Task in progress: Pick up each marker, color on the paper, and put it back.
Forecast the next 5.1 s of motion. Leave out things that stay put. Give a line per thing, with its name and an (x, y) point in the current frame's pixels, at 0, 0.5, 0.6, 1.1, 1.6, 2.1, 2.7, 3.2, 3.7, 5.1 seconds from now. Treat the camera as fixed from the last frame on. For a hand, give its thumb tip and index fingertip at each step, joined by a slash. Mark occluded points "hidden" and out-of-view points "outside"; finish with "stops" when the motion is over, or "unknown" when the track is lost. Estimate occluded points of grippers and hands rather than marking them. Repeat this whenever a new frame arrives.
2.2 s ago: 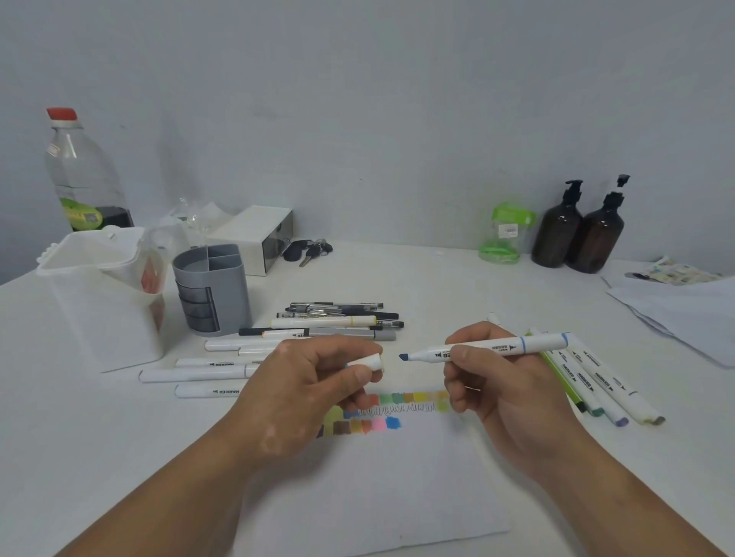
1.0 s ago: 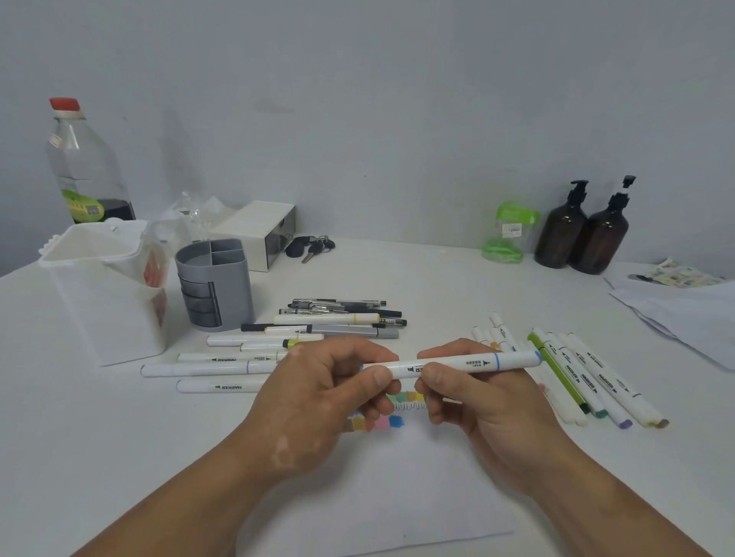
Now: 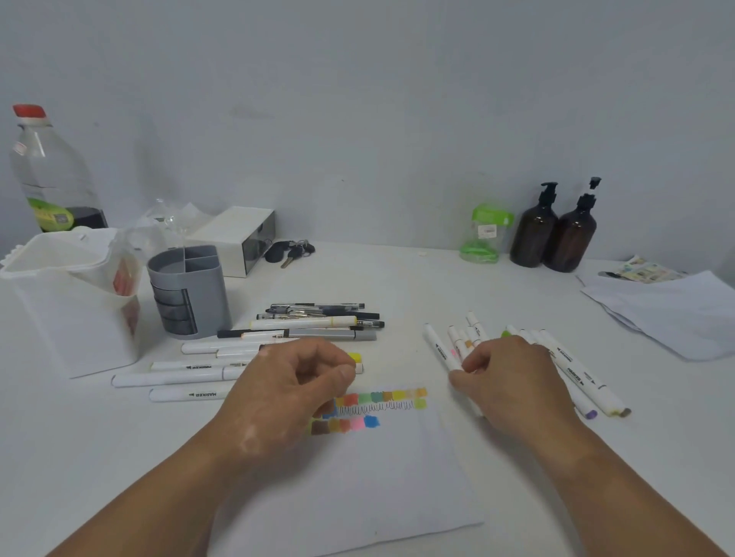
white marker with purple band: (356, 369) (356, 369) (356, 369) (320, 373) (403, 355) (392, 377) (394, 376) (437, 369) (414, 386) (415, 386)
left hand: (350, 369)/(355, 375) (328, 386)/(322, 396) (324, 384)/(322, 392) (303, 360)/(300, 373) (336, 390)/(345, 382) (357, 385)/(364, 389) (372, 385)/(379, 401) (380, 457)/(358, 392) (371, 455)/(354, 396) (373, 455)/(354, 394)
right hand: (460, 377)/(465, 383) (425, 358)/(423, 364) (371, 360)/(362, 351) (346, 361)/(342, 366) (382, 390)/(387, 377) (393, 377)/(390, 379) (372, 386)/(374, 385) (404, 382)/(393, 387) (380, 405)/(376, 403) (389, 401)/(385, 408)

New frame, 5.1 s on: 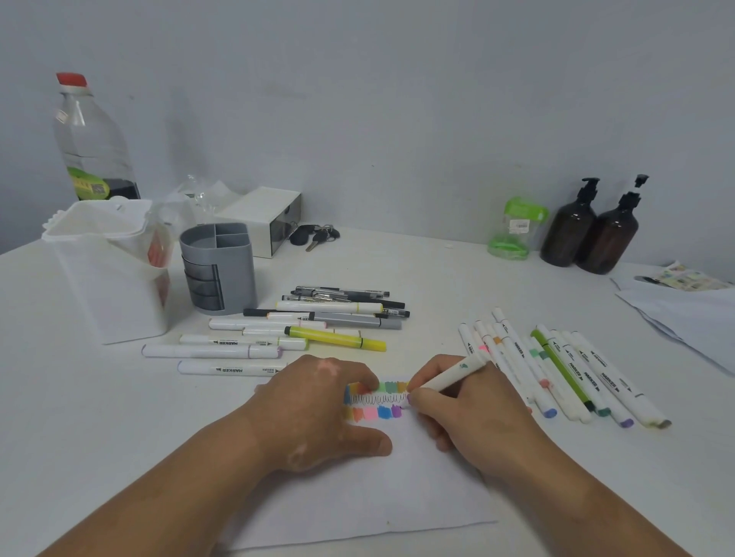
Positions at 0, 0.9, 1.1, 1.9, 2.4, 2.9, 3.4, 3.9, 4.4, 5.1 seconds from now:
white marker with purple band: (444, 379) (487, 344) (483, 344) (447, 356) (398, 372) (466, 371) (471, 344) stops
white marker with light blue tip: (240, 368) (240, 368) (240, 368) (240, 368) (240, 368) (240, 368) (240, 368) (274, 370) (364, 331) (411, 360)
left hand: (398, 444)/(379, 382) (361, 343)/(373, 347) (372, 347)/(390, 349) (377, 358)/(392, 356) (359, 337)/(377, 336) (373, 351)/(386, 355) (298, 320)/(310, 327) (271, 361)/(284, 349) (361, 329)/(359, 310) (375, 369)/(390, 376)
right hand: (415, 392)/(411, 399) (459, 345)/(457, 343) (460, 347)/(462, 348) (429, 360)/(425, 351) (413, 392)/(417, 394) (474, 373)/(483, 384) (446, 365)/(458, 380) (427, 380)/(436, 393) (400, 373)/(409, 359) (437, 360)/(429, 350)

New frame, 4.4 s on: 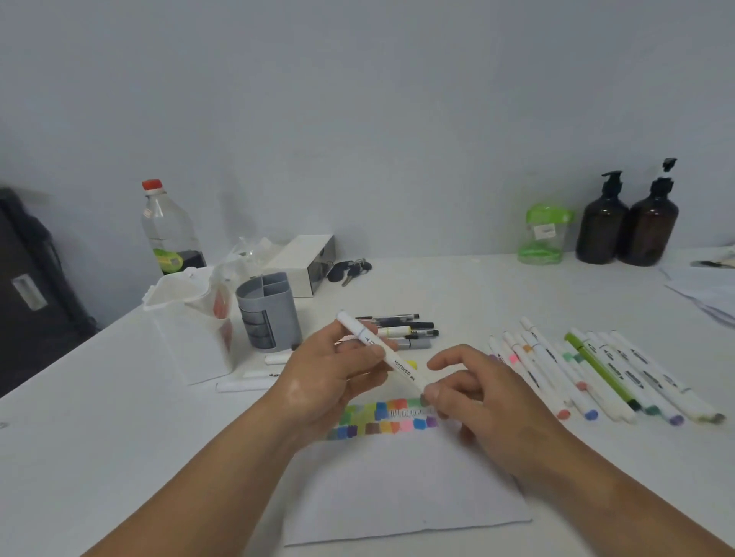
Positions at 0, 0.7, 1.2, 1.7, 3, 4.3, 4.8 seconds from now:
white marker with light blue tip: (385, 353) (421, 374) (441, 379) (468, 380) (470, 381) (476, 352) (445, 364)
left hand: (382, 352)/(380, 335) (398, 385)/(416, 391) (430, 410)/(427, 390) (424, 456)/(415, 392) (425, 457)/(413, 393) (398, 379)/(399, 379) (403, 383)/(410, 377)
right hand: (420, 387)/(427, 373) (449, 372)/(443, 364) (428, 389)/(436, 390) (440, 404)/(437, 403) (445, 405)/(442, 406) (466, 360)/(459, 361) (444, 369)/(433, 367)

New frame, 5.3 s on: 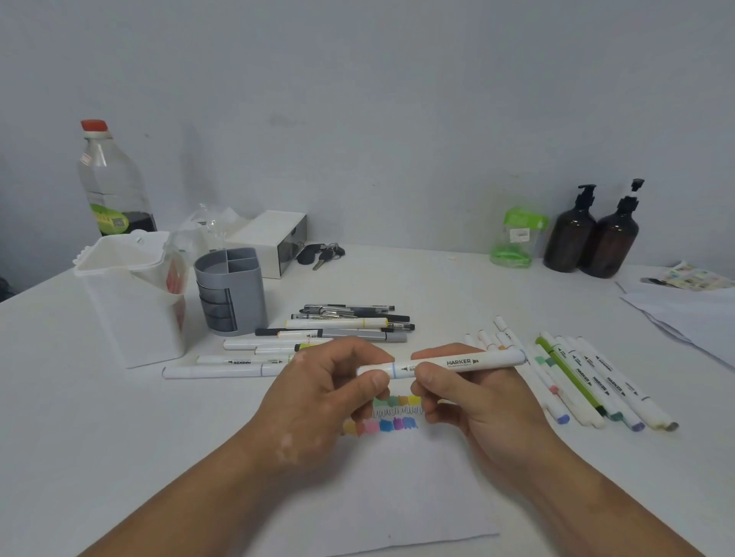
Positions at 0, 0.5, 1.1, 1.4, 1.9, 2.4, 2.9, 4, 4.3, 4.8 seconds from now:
white marker with light blue tip: (442, 366) (394, 380) (453, 379) (457, 354) stops
white marker with lilac tip: (225, 371) (225, 371) (225, 371) (225, 371) (265, 375) (392, 370) (417, 373) (461, 387) (453, 391) (454, 392)
left hand: (381, 372)/(394, 373) (365, 355)/(380, 338) (367, 361)/(373, 369) (293, 352)/(305, 352) (256, 361)/(267, 361) (368, 337)/(370, 315) (377, 381)/(391, 365) (404, 458)/(392, 398) stops
right hand: (424, 370)/(410, 364) (409, 399)/(415, 402) (452, 380)/(460, 375) (461, 377)/(464, 366) (440, 383)/(449, 382) (402, 394)/(407, 384) (427, 369)/(429, 371) (416, 404)/(414, 409) (409, 408)/(412, 412) (416, 410)/(416, 414)

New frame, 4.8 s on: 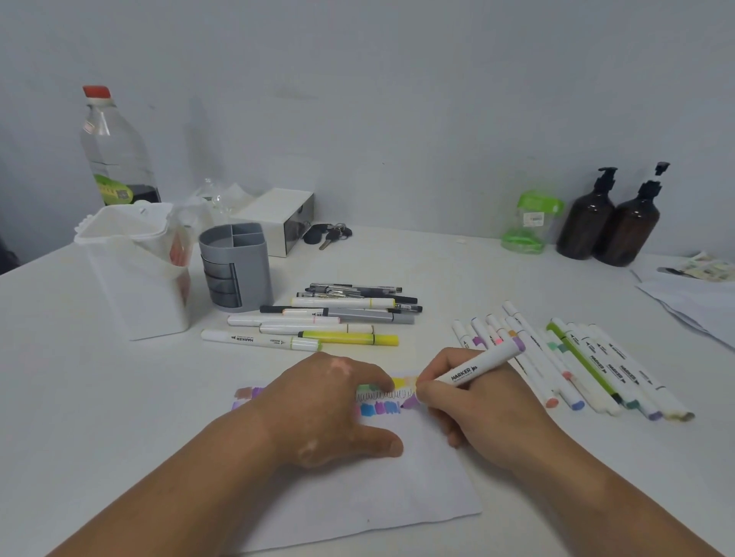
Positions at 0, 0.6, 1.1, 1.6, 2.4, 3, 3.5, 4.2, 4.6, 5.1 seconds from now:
white marker with lilac tip: (465, 372) (470, 372) (466, 373) (467, 373) (507, 331) (468, 344) (413, 337) (459, 369) (465, 351) (465, 351)
yellow highlighter marker: (348, 338) (348, 338) (348, 338) (348, 338) (348, 338) (348, 338) (348, 338) (348, 338) (367, 337) (405, 301)
left hand: (408, 443)/(395, 379) (407, 443)/(396, 379) (407, 444)/(394, 379) (408, 445)/(395, 378) (374, 350)/(392, 336) (389, 355)/(404, 347) (348, 321)/(367, 313) (329, 331)/(336, 327) (357, 329)/(376, 320) (412, 295)/(411, 295)
right hand: (423, 391)/(422, 394) (424, 394)/(430, 399) (420, 390)/(424, 394) (421, 391)/(422, 396) (465, 341)/(477, 338) (445, 349)/(444, 345) (456, 341)/(445, 343) (455, 378)/(474, 374) (454, 367)/(469, 361) (450, 360)/(463, 358)

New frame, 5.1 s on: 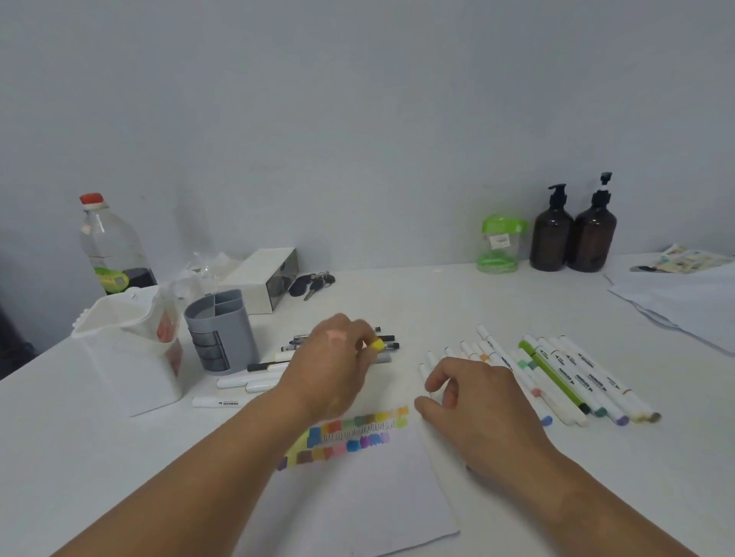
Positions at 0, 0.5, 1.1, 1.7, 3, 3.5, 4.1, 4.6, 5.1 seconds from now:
yellow highlighter marker: (370, 345) (353, 399) (376, 387) (421, 384) (408, 418) (411, 419) (440, 372) (424, 375) (401, 388)
paper sheet with color swatches: (336, 487) (336, 487) (336, 487) (332, 501) (308, 512) stops
left hand: (375, 337)/(377, 337) (323, 372)/(328, 370) (333, 398)/(342, 391) (391, 451)/(383, 400) (369, 496)/(367, 418) (371, 496)/(367, 418) (317, 397)/(335, 383) (356, 403)/(352, 394) (358, 406)/(361, 397)
right hand: (416, 395)/(427, 391) (378, 420)/(382, 386) (399, 389)/(389, 371) (393, 388)/(404, 395) (388, 433)/(383, 442) (391, 430)/(389, 441) (416, 373)/(412, 380) (413, 380)/(407, 381) (393, 391)/(389, 386)

